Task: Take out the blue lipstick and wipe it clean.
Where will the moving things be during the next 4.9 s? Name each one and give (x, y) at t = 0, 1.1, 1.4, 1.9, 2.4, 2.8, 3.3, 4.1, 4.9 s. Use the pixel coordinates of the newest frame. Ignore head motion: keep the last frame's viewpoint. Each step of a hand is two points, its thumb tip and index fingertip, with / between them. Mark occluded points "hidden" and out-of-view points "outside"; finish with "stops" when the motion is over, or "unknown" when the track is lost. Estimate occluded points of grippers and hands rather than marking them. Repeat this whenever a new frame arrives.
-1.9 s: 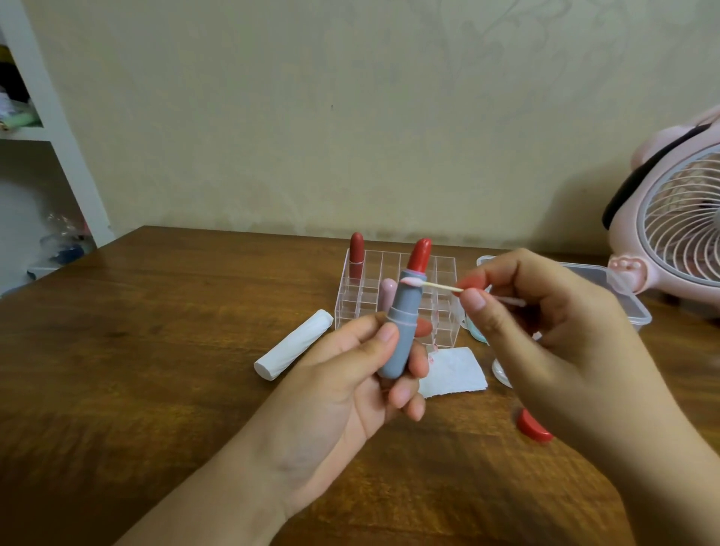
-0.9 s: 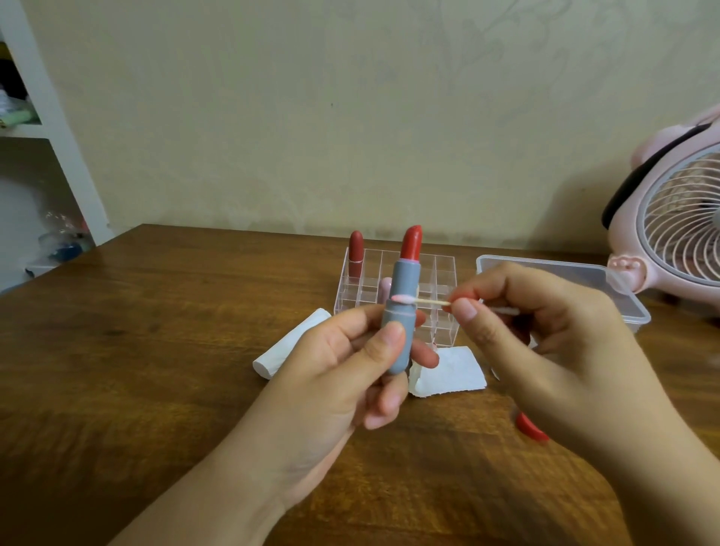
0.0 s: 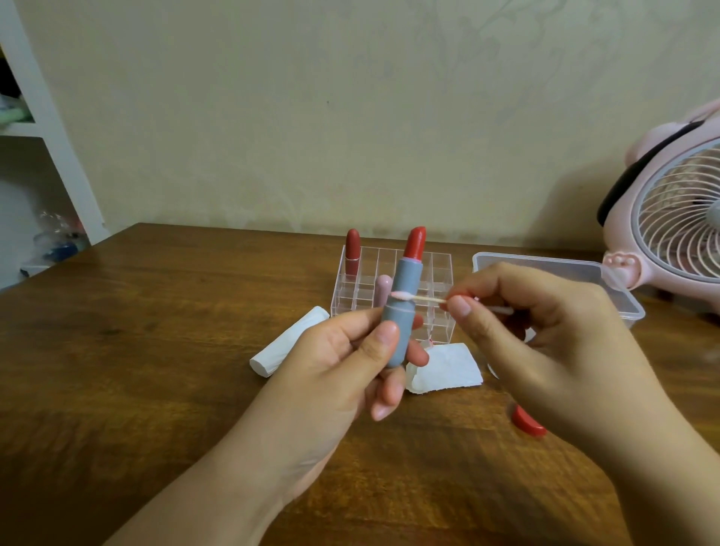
blue lipstick tube with red bullet: (402, 301) (400, 296) (397, 294) (398, 297) (393, 293) (386, 281) (405, 290) (396, 289) (397, 290)
cotton swab with pink-stained tip: (447, 302) (447, 301) (453, 286) (444, 302) (450, 289) (445, 293) (459, 278) (441, 301) (439, 302)
left hand: (402, 323)/(429, 324) (401, 321)/(426, 318) (403, 324)/(421, 316) (406, 328)/(414, 309) (410, 330)/(402, 310) (399, 311)/(399, 292) (410, 333)/(429, 321) (412, 327)/(412, 312) (414, 332)/(408, 309)
right hand: (455, 302)/(444, 316) (455, 299)/(444, 318) (458, 291)/(444, 302) (451, 304)/(440, 322) (457, 291)/(444, 299) (448, 295)/(435, 301) (466, 282)/(453, 290) (448, 299)/(438, 318) (441, 304)/(433, 326)

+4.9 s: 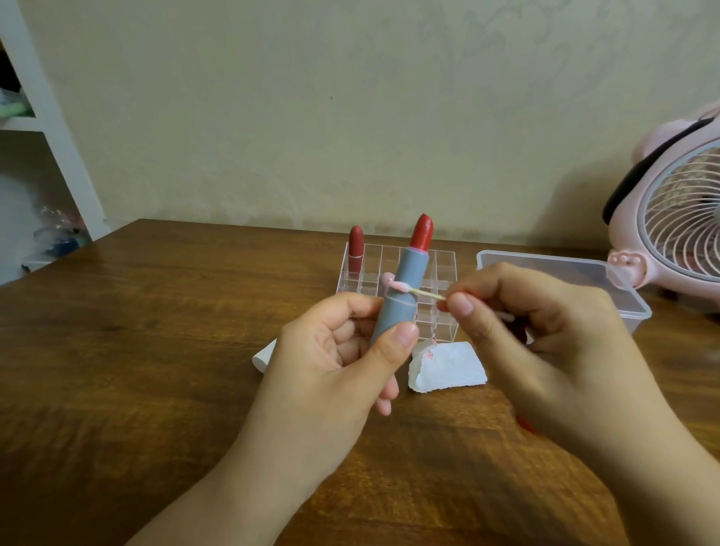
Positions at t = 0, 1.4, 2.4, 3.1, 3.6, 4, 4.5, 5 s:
blue lipstick tube with red bullet: (404, 287) (404, 287) (400, 289) (406, 289) (411, 289) (407, 288) (398, 289) (388, 291)
cotton swab with pink-stained tip: (448, 299) (469, 279) (469, 282) (460, 289) (473, 273) (462, 288) (463, 278) (441, 297)
left hand: (422, 330)/(415, 306) (415, 325)/(411, 303) (418, 334)/(396, 307) (405, 320)/(431, 314) (406, 299)/(441, 319) (411, 319)/(426, 313) (415, 325)/(402, 309) (418, 334)/(382, 309)
right hand: (450, 302)/(441, 325) (472, 285)/(462, 299) (473, 286)/(457, 298) (465, 291)/(453, 306) (477, 279)/(465, 292) (470, 287)/(458, 304) (470, 285)/(456, 298) (444, 298)/(434, 323)

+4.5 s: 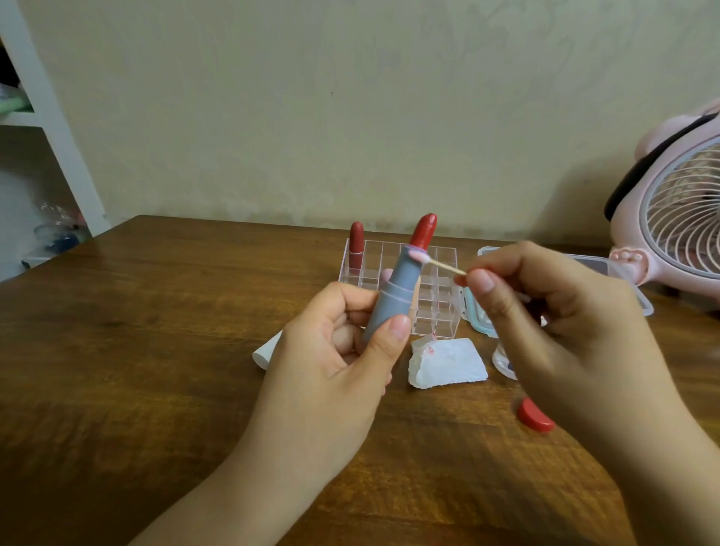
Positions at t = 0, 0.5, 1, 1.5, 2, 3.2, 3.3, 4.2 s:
blue lipstick tube with red bullet: (399, 285) (389, 286) (392, 290) (387, 292) (401, 273) (403, 282) (408, 285) (411, 283)
cotton swab with pink-stained tip: (465, 274) (443, 293) (452, 284) (444, 286) (452, 290) (447, 293) (438, 295) (447, 292)
left hand: (416, 321)/(403, 305) (420, 329)/(383, 305) (421, 330)/(382, 305) (401, 323)/(370, 302) (405, 307)/(418, 296) (402, 308)/(440, 302) (399, 308)/(447, 312) (408, 320)/(451, 317)
right hand: (471, 281)/(458, 294) (446, 293)/(436, 319) (442, 289)/(436, 311) (442, 291)/(435, 319) (454, 289)/(441, 310) (448, 282)/(451, 319) (436, 284)/(445, 319) (441, 281)/(450, 311)

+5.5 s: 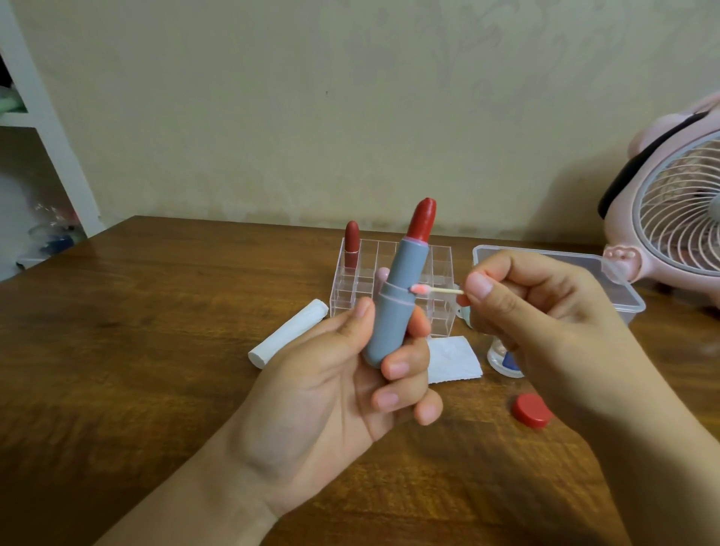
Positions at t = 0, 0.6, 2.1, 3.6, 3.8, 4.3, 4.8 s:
blue lipstick tube with red bullet: (401, 285) (400, 288) (380, 283) (378, 275) (382, 270) (398, 275) (388, 274)
cotton swab with pink-stained tip: (464, 293) (452, 294) (434, 294) (441, 290) (441, 289) (453, 287) (442, 293)
left hand: (391, 296)/(443, 321) (395, 299)/(442, 329) (413, 327)/(409, 294) (390, 303)/(425, 286) (391, 308)/(423, 287) (409, 310)/(429, 305) (376, 297)/(429, 304)
right hand: (466, 277)/(457, 309) (455, 282)/(449, 312) (441, 284)/(441, 326) (451, 281)/(430, 299) (450, 280)/(431, 303) (461, 271)/(443, 313) (454, 284)/(443, 324)

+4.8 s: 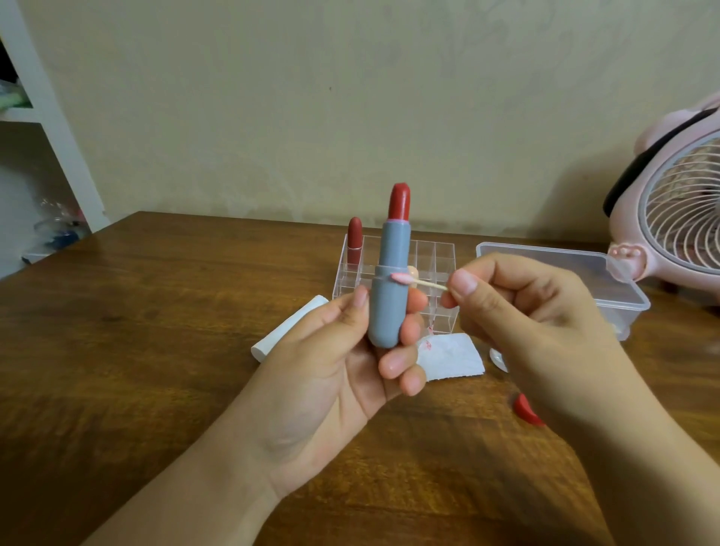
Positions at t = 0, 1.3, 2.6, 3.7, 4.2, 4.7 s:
blue lipstick tube with red bullet: (391, 268) (343, 301) (364, 332) stops
cotton swab with pink-stained tip: (446, 288) (399, 362) (422, 341) (395, 336) (403, 336) (412, 340)
blue lipstick cap: hidden (336, 363) (333, 350) (363, 319) (363, 319) (331, 319)
left hand: (379, 291)/(432, 299) (361, 313)/(351, 290) (356, 345)/(348, 335) (366, 290)/(378, 305) (362, 291)/(376, 306) (352, 294)/(341, 308)
right hand: (458, 279)/(446, 319) (391, 357)/(401, 373) (412, 338)/(420, 349) (403, 344)/(401, 350) (408, 345)/(409, 351) (408, 337)/(406, 346)

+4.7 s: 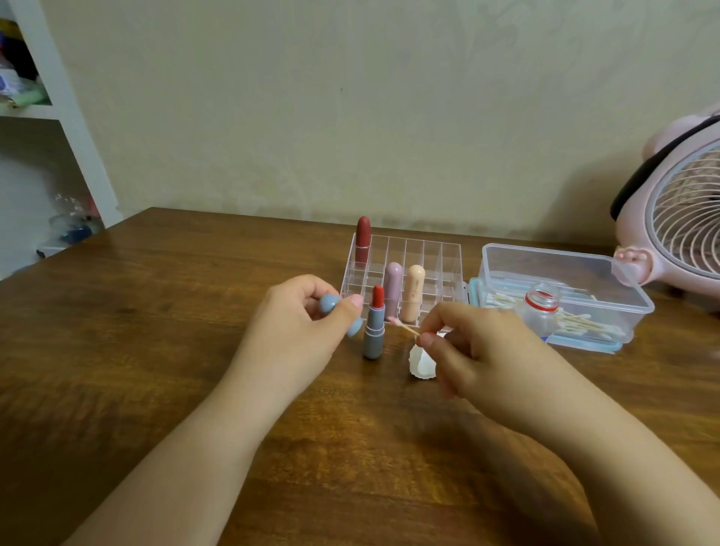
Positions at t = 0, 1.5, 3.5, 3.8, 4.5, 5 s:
blue lipstick tube with red bullet: (375, 324) (390, 282) (433, 311) (435, 320) (320, 266) (355, 280)
cotton swab with pink-stained tip: (420, 334) (388, 392) stops
blue lipstick cap: (341, 314) hidden hidden hidden (341, 350) (418, 264)
left hand: (361, 290)/(350, 304) (398, 307)/(399, 291) (430, 323)/(457, 334) (436, 338)/(453, 349) (331, 274)/(320, 261) (354, 288)/(353, 271)
right hand: (414, 334)/(413, 342) (410, 305)/(408, 290) (452, 281)/(407, 296) (441, 285)/(403, 306) (343, 345)/(320, 302) (432, 267)/(424, 250)

